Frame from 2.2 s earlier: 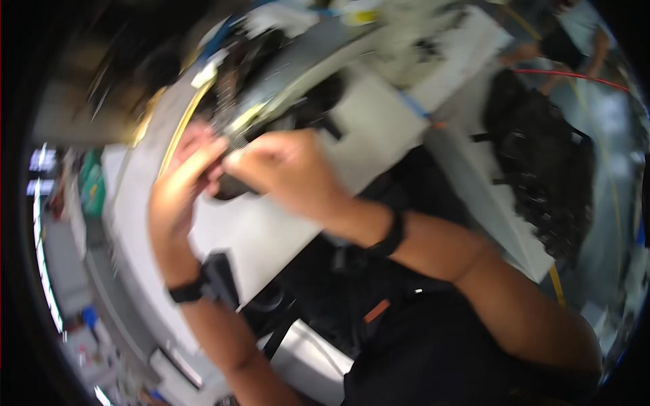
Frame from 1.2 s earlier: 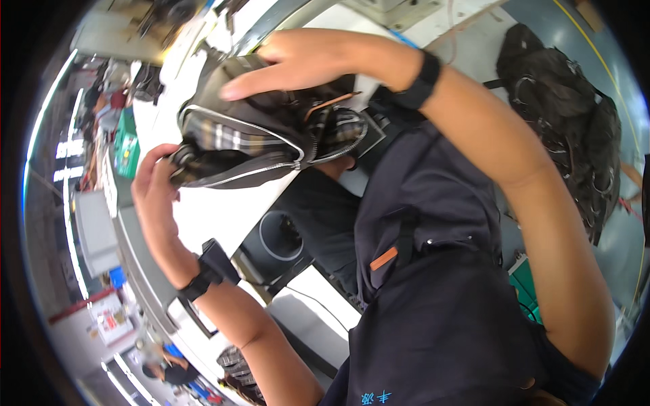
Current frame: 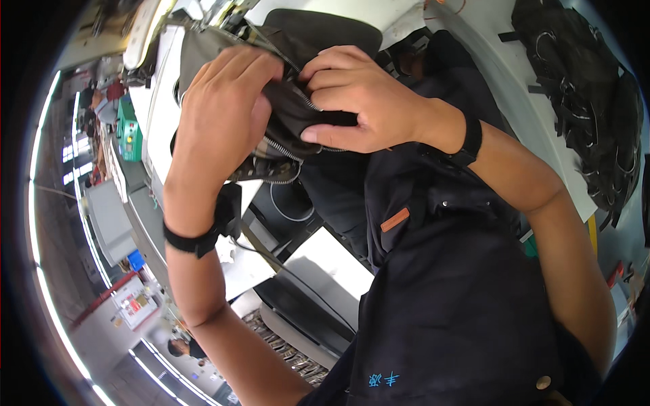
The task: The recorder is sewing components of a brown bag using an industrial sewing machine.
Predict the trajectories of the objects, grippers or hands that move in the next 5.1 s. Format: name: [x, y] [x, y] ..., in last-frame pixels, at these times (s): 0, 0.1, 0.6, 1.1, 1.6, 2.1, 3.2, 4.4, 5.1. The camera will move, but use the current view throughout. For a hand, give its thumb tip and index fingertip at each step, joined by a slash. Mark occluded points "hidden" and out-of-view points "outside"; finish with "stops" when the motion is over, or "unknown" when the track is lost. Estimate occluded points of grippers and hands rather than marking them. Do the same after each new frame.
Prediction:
brown zippered bag with plaid lining: [276, 96] [281, 95] [280, 90] [284, 81] [260, 80] [268, 82] [257, 71] [253, 74] [252, 94]
left hand: [254, 91]/[271, 72] [250, 95]/[259, 78] [268, 131]/[269, 112] [264, 93]/[266, 61] [273, 87]/[239, 72] [282, 85]/[239, 64] [249, 92]/[236, 81] [263, 104]/[248, 83] [317, 104]/[267, 69]
right hand: [312, 133]/[323, 113] [309, 125]/[323, 111] [293, 120]/[309, 116] [308, 117]/[295, 107] [335, 112]/[327, 98] [253, 44]/[262, 54] [263, 78]/[260, 73] [273, 86]/[270, 80] [288, 63]/[283, 75]

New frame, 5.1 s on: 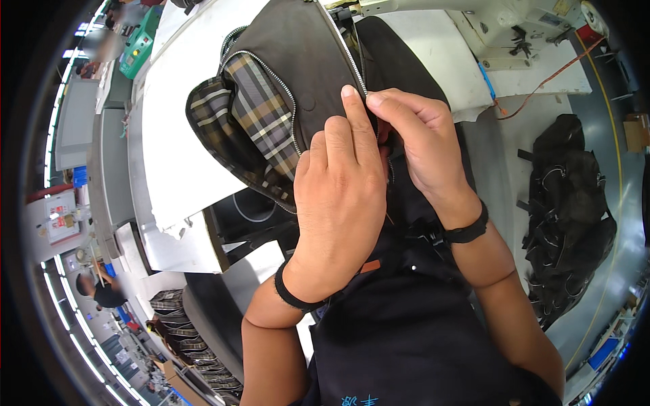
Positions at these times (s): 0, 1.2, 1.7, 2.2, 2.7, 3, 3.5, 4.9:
brown zippered bag with plaid lining: [315, 101] [323, 91] [315, 85] [307, 81] [296, 76] [296, 72] [298, 71] [314, 61]
left hand: [366, 148]/[350, 90] [283, 68]/[262, 30] [259, 56]/[245, 49] [250, 60]/[235, 51] [256, 43]/[239, 37] [252, 31]/[238, 25] [251, 25]/[238, 22] [301, 111]/[305, 82]
right hand: [373, 99]/[356, 103] [343, 90]/[340, 102] [346, 86]/[338, 96] [344, 90]/[342, 110] [334, 55]/[327, 70] [322, 37]/[312, 50] [318, 17]/[314, 33] [331, 113]/[339, 103]

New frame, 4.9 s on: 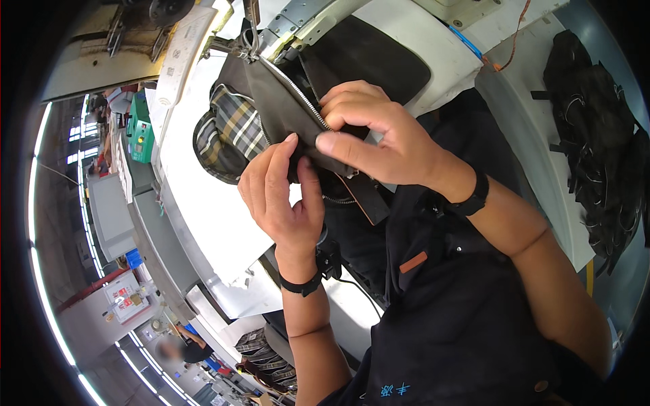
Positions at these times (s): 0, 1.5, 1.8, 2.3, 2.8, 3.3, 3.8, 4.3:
brown zippered bag with plaid lining: [289, 112] [303, 112] [296, 118] [294, 127] [293, 125] [284, 122] [284, 109] [285, 112]
left hand: [301, 158]/[290, 137] [296, 104]/[288, 117] [346, 170]/[339, 196] [360, 166]/[367, 191] [365, 171]/[369, 178] [343, 195]/[342, 201] [303, 134]/[286, 100] [301, 124]/[265, 89]
right hand: [325, 154]/[330, 139] [313, 113]/[315, 120] [331, 132]/[329, 131] [338, 132]/[326, 128] [337, 149]/[334, 128] [313, 149]/[327, 141] [325, 149]/[331, 147] [325, 156]/[336, 149]

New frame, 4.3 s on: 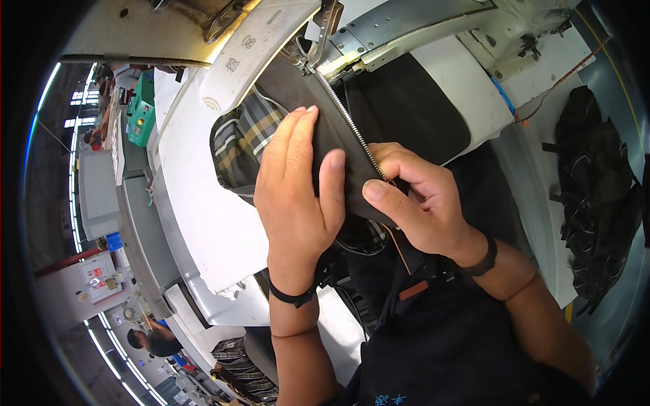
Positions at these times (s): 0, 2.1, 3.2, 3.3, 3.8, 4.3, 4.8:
brown zippered bag with plaid lining: [330, 137] [325, 146] [319, 141] [319, 139] [309, 125] [300, 117] [311, 112]
left hand: [345, 154]/[309, 106] [311, 164]/[294, 183] [292, 175]/[281, 196] [292, 172]/[281, 193] [280, 140]/[271, 163] [272, 116]/[267, 129] [333, 136]/[342, 102]
right hand: [367, 194]/[377, 187] [365, 189]/[380, 185] [360, 174]/[373, 179] [359, 169]/[371, 177] [339, 124]/[353, 143] [324, 95]/[333, 116] [362, 89]/[340, 94]

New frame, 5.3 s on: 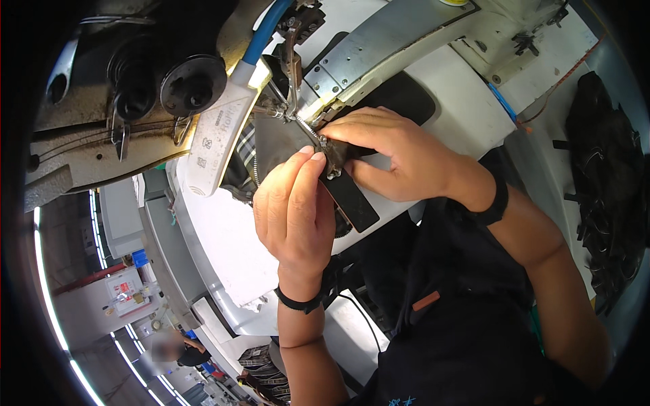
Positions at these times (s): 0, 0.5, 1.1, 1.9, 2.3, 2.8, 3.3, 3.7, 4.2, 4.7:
brown zippered bag with plaid lining: [310, 147] [298, 151] [298, 149] [301, 142] [296, 146] [290, 147] [310, 135] [306, 147] [297, 153] [299, 154]
left hand: [310, 176]/[317, 153] [305, 169]/[313, 144] [297, 165]/[304, 142] [255, 170]/[305, 189] [313, 137]/[345, 140] [302, 129]/[342, 129] [282, 125]/[318, 129] [284, 127]/[323, 138] [267, 127]/[293, 150] [260, 125]/[281, 150]
right hand: [358, 163]/[325, 135] [348, 156]/[322, 137] [343, 146]/[327, 127] [352, 135]/[349, 115] [349, 124]/[342, 110] [324, 76]/[328, 98] [342, 105]/[337, 118] [349, 122]/[343, 116] [311, 140]/[300, 145] [304, 136]/[309, 155]

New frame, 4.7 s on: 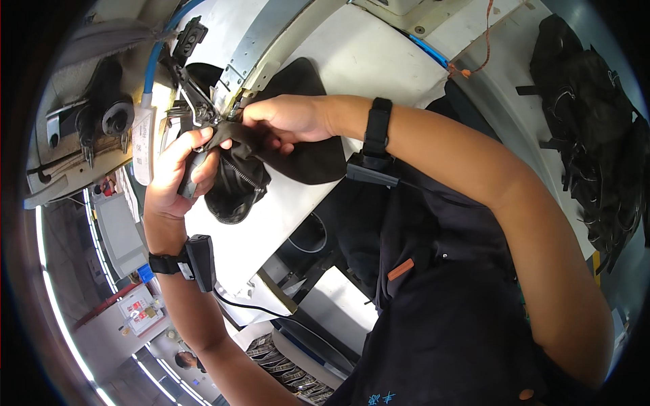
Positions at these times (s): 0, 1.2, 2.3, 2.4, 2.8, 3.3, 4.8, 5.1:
brown zippered bag with plaid lining: [239, 142] [242, 142] [240, 141] [238, 143] [239, 146] [231, 143] [245, 119] [255, 113]
left hand: [201, 126]/[222, 143] [201, 128]/[222, 151] [207, 127]/[236, 142] [208, 128]/[237, 142] [215, 126]/[247, 141] [195, 155]/[197, 134] [244, 125]/[235, 118] [254, 107]/[242, 110]
right hand: [242, 126]/[249, 141] [245, 135]/[251, 130] [262, 117]/[276, 114] [259, 113]/[283, 109] [263, 103]/[280, 90] [256, 94]/[297, 80] [228, 74]/[235, 73] [239, 72]/[247, 68]

